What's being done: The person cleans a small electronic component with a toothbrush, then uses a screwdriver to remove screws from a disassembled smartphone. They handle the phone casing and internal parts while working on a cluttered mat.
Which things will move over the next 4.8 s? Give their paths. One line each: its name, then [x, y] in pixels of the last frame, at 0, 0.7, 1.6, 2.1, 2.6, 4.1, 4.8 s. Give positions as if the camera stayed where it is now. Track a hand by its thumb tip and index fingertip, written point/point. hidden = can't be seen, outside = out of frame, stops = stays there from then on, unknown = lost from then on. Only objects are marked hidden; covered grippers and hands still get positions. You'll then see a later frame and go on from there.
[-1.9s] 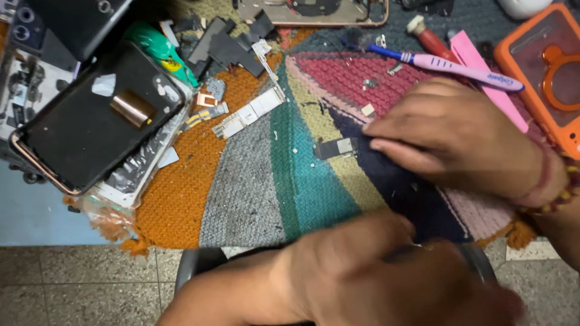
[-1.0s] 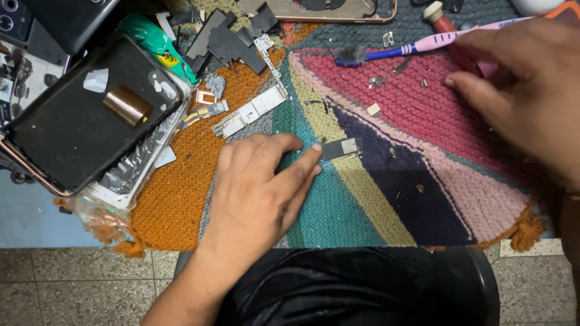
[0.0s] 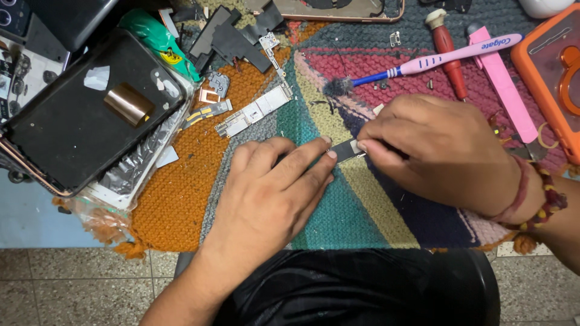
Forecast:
left hand: [331, 183]/[331, 158] [329, 182]/[329, 159] [331, 190]/[337, 161] [329, 189]/[333, 162] [325, 183]/[338, 139] [333, 193]/[333, 169] [336, 193]/[324, 141]
right hand: [364, 147]/[369, 136] [401, 108]/[403, 96] [389, 159]/[378, 138] [388, 159]/[371, 137] [376, 147]/[370, 133] [378, 168]/[382, 149] [377, 160]/[379, 148]

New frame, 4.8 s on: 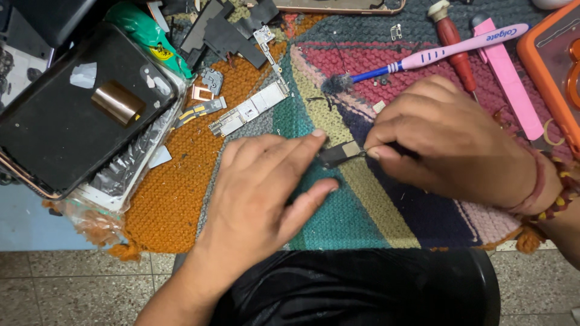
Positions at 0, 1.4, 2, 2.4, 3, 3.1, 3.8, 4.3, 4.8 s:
thin metal strip: hidden hidden [339, 168] [341, 162] [343, 152] [336, 146] [350, 124] stops
left hand: [333, 193]/[321, 140] [322, 174]/[320, 148] [323, 179]/[320, 150] [323, 181]/[323, 160] [326, 182]/[324, 161] [324, 182]/[324, 163] [327, 181]/[325, 163] [322, 175]/[322, 159] [319, 170]/[318, 149]
right hand: [375, 159]/[378, 147] [367, 161]/[366, 150] [368, 174]/[357, 159] [363, 169]/[363, 156] [365, 150]/[367, 140] [367, 146]/[366, 138] [389, 124]/[381, 110] [486, 67]/[487, 49] [449, 87]/[464, 49]

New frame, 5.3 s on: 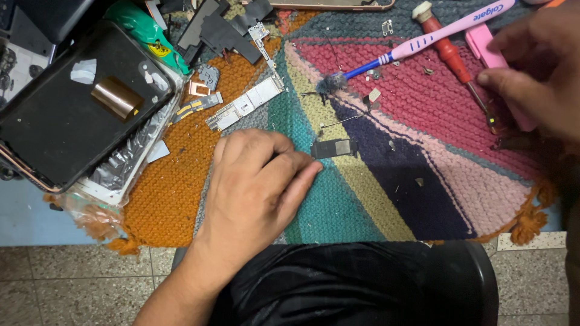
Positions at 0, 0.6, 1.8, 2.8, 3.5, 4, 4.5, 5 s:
small black electronic component: [334, 149] [338, 149] [321, 132] [325, 138] [335, 146] [339, 155] [338, 157] [337, 160]
pink utility knife: [498, 72] [541, 85] [423, 151] [410, 122] [472, 104] [475, 133] [460, 169] [451, 169]
left hand: [315, 171]/[305, 161] [321, 176]/[323, 154] [306, 150]/[296, 145] [318, 154]/[307, 139] [323, 165]/[320, 149] [332, 177]/[325, 163] [331, 186]/[323, 168] [336, 201]/[323, 169]
right hand: [488, 77]/[499, 50] [499, 114]/[499, 54] [413, 166]/[383, 136] [412, 141]/[419, 76] [448, 128]/[455, 110] [414, 162]/[422, 149] [400, 192]/[400, 176] [388, 188]/[392, 178]

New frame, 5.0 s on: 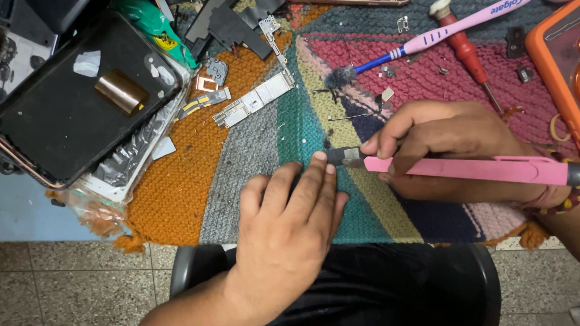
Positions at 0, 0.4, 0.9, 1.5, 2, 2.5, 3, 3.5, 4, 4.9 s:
pink and blue toothbrush: [428, 39] [428, 39] [428, 39] [428, 39] [428, 39] [429, 46] [439, 118] [432, 127] [425, 135] [443, 86]
pink utility knife: [469, 169] [470, 165] [537, 82] outside [573, 12] stops
left hand: [341, 199]/[329, 166] [341, 198]/[328, 164] [340, 196]/[330, 165] [330, 182]/[328, 153] [328, 176]/[324, 148] [328, 182]/[327, 155] [351, 204]/[343, 180] [342, 196]/[332, 178] stops
right hand: [395, 187]/[400, 177] [396, 183]/[399, 171] [437, 124]/[445, 156] [528, 15]/[543, 15] [454, 58]/[473, 43] [451, 45]/[446, 33] [452, 137]/[438, 114] [450, 141]/[431, 124] [441, 149]/[420, 131] [443, 106]/[447, 76]

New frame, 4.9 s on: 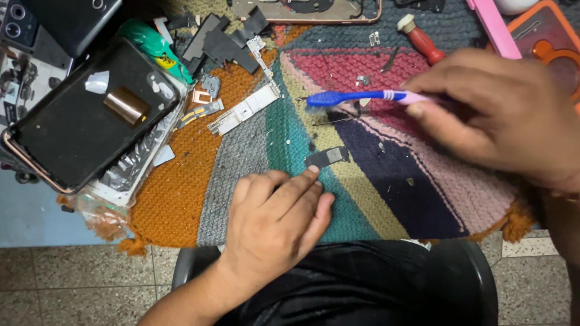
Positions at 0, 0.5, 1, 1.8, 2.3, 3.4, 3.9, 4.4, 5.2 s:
pink and blue toothbrush: [412, 98] [369, 169] [371, 166] [369, 170] [375, 171] [378, 168] [379, 171] [379, 170] [374, 168]
silver phone logic board: [246, 108] [254, 104] [259, 109] [298, 157] [305, 157] [295, 159] stops
black phone casing with copper foil: [92, 115] [92, 115] [92, 115] [92, 115] [92, 115] [101, 116] outside outside outside
backless dual-camera smartphone: [29, 78] [29, 78] [29, 78] [29, 78] [29, 78] [29, 78] [29, 78] [29, 78] [15, 106]
left hand: [329, 200]/[320, 185] [257, 141]/[243, 115] [257, 130]/[242, 111] [295, 175]/[282, 153] [302, 178]/[294, 153] [148, 156]/[77, 77] [89, 49]/outside outside [67, 130]/[43, 131]
right hand: [414, 115]/[415, 90] [360, 183]/[340, 145] [361, 180]/[343, 148] [362, 182]/[339, 149] [363, 177]/[343, 152] [354, 174]/[342, 150] [354, 174]/[343, 152] [354, 176]/[343, 153] [350, 176]/[342, 148]

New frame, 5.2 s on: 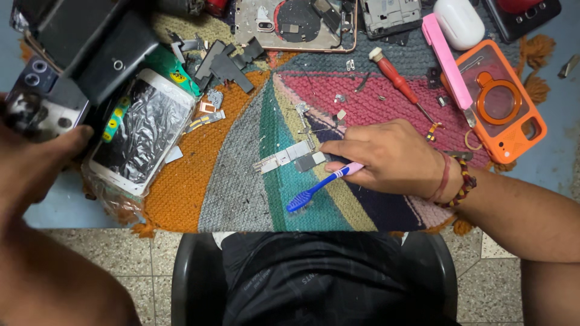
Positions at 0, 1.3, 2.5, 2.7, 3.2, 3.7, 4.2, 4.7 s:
small black electronic component: [311, 161] [310, 162] [339, 109] [323, 130] [310, 158] [312, 158] [348, 86] [347, 91]
pink and blue toothbrush: [353, 168] [357, 182] [374, 120] [361, 137] [337, 168] [336, 166] [367, 104] [361, 83]
silver phone logic board: [285, 157] [285, 157] [285, 157] [285, 157] [288, 163] [290, 151] [326, 73] [328, 73]
backless dual-camera smartphone: [43, 110] [271, 146] [244, 180] [286, 208] [299, 212] [300, 211] [288, 179] [285, 172]
left hand: [86, 132]/[63, 133] [282, 171]/[277, 108] [260, 214]/[242, 145] [299, 246]/[308, 186] [314, 252]/[326, 195] [315, 250]/[327, 196] [305, 214]/[310, 158] [276, 215]/[257, 150]
right hand: [332, 174]/[326, 150] [336, 190]/[336, 172] [348, 122]/[351, 104] [334, 140]/[338, 122] [342, 157]/[307, 144] [340, 161]/[312, 147] [359, 99]/[357, 74] [362, 95]/[366, 74]

